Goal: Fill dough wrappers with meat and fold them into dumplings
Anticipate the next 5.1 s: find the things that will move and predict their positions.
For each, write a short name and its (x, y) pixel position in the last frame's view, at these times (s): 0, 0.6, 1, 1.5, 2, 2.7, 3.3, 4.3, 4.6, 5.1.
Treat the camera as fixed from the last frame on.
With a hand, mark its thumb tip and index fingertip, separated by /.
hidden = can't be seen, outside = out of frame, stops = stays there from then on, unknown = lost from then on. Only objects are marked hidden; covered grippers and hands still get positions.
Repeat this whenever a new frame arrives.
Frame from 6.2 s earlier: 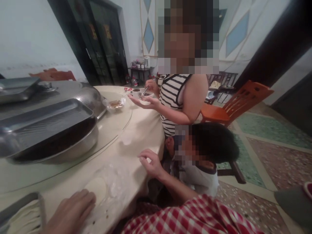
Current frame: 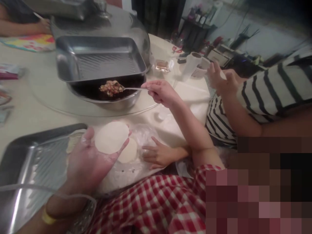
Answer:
round dumpling wrapper: (112, 136) (127, 140) (123, 137) (129, 138) (132, 142) (132, 149) (130, 150) (130, 151) (129, 148) (123, 149)
metal spoon: (131, 88) (128, 87) (129, 87) (147, 131) (152, 143) (149, 158) (144, 158) (142, 158) (151, 143) (141, 99)
left hand: (96, 128)/(114, 123) (117, 134)/(127, 128) (110, 132)/(121, 124) (113, 131)/(127, 122) (119, 134)/(134, 126) (120, 139)/(134, 130) (135, 145)/(133, 144) (136, 144)/(131, 140) (129, 144)/(128, 137) (124, 144)/(120, 139)
right hand: (147, 88)/(142, 89) (140, 86)/(136, 87) (143, 87)/(140, 88) (165, 131)/(160, 130) (161, 154)/(157, 148) (160, 165)/(151, 166) (151, 167)/(142, 167) (149, 165)/(140, 166) (161, 150)/(153, 150) (153, 100)/(148, 96)

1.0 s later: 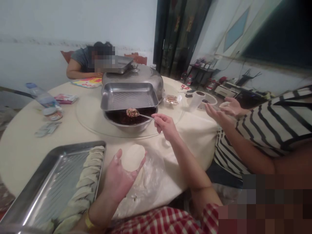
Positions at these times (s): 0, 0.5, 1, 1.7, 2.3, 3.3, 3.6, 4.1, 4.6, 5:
round dumpling wrapper: (133, 157) (138, 160) (140, 163) (139, 170) (138, 171) (137, 172) (137, 169) (131, 169) (128, 170) (128, 172)
metal spoon: (145, 116) (155, 154) (158, 166) (153, 180) (149, 180) (147, 179) (157, 165) (153, 127) hidden hidden
left hand: (124, 151)/(133, 145) (127, 150)/(138, 144) (131, 154)/(144, 148) (131, 159)/(143, 152) (143, 166)/(141, 165) (143, 166)/(140, 161) (137, 165)/(137, 158) (133, 164)/(131, 159) (129, 164)/(129, 159) (128, 166)/(129, 160)
right hand: (155, 117)/(153, 118) (171, 157)/(166, 154) (165, 180)/(162, 173) (163, 190)/(155, 189) (154, 191)/(146, 188) (153, 188)/(145, 187) (165, 174)/(158, 172) (162, 129)/(158, 125) (152, 107)/(152, 108) (151, 163)/(146, 161)

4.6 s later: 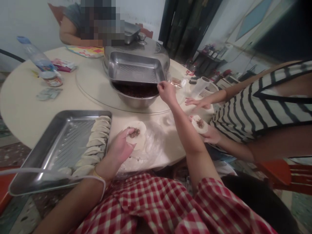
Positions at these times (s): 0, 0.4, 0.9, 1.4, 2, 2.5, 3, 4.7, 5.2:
round dumpling wrapper: (134, 135) (134, 136) (138, 143) (140, 143) (141, 142) (147, 143) (147, 143) (144, 141) (143, 142)
left hand: (135, 131)/(135, 126) (134, 131)/(135, 126) (139, 137)/(139, 136) (140, 137)/(141, 136) (138, 133)/(146, 127) (148, 136)/(153, 132) (147, 132)/(151, 129) (139, 130)/(148, 127) (138, 129)/(150, 126)
right hand: (158, 83)/(158, 85) (157, 129)/(153, 127) (146, 147)/(142, 140) (146, 144)/(141, 138) (147, 142)/(142, 137) (150, 139)/(144, 136) (154, 139)/(147, 138) unknown

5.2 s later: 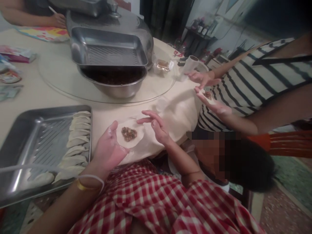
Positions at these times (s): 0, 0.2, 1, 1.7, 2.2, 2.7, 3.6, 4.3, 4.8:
round dumpling wrapper: (129, 134) (124, 132) (128, 133) (136, 136) (134, 134) (127, 130) (126, 131) (125, 132) (126, 134)
left hand: (120, 121)/(136, 117) (113, 120)/(131, 116) (111, 124)/(133, 117) (119, 121)/(139, 118) (119, 121)/(138, 116) (110, 123)/(132, 117) (102, 121)/(127, 116) (101, 120)/(128, 116) (103, 121)/(129, 118)
right hand: (153, 123)/(141, 113) (151, 128)/(140, 116) (127, 165)/(114, 146) (165, 98)/(164, 94) (136, 133)/(128, 118) (119, 158)/(111, 137) (137, 166)/(127, 149) (156, 132)/(145, 130) (152, 147)/(148, 132)

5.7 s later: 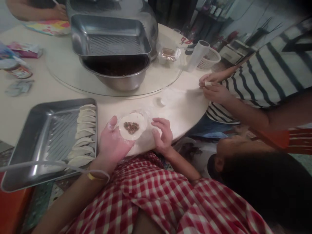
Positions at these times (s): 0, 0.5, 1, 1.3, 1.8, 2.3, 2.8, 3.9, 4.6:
round dumpling wrapper: (132, 127) (130, 125) (134, 132) (135, 134) (135, 136) (124, 122) (122, 127) (125, 126) (130, 130)
left hand: (118, 118)/(135, 112) (109, 118)/(131, 110) (120, 118)/(140, 114) (130, 125)/(141, 115) (131, 124)/(141, 117) (98, 115)/(120, 103) (100, 120)/(118, 109) (106, 117)/(127, 111) (121, 123)/(132, 116)
right hand: (154, 131)/(149, 125) (145, 136)/(140, 130) (146, 138)/(140, 136) (143, 142)/(139, 141) (139, 147)/(139, 143) (143, 124)/(137, 120) (130, 112)/(128, 113) (137, 130)/(134, 126) (137, 134)/(133, 132)

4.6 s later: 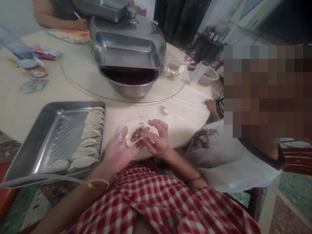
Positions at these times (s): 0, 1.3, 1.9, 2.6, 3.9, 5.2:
round dumpling wrapper: (137, 134) (139, 137) (138, 135) (163, 122) (142, 125) (141, 125)
left hand: (129, 127)/(140, 121) (140, 138)/(142, 135) (129, 135)/(133, 132) (148, 125)/(150, 122) (137, 124)/(137, 125) (137, 125)/(137, 128)
right hand: (143, 139)/(140, 137) (140, 141)/(132, 130) (143, 133)/(139, 129) (166, 122)/(162, 119) (142, 125)/(141, 123) (142, 123)/(138, 125)

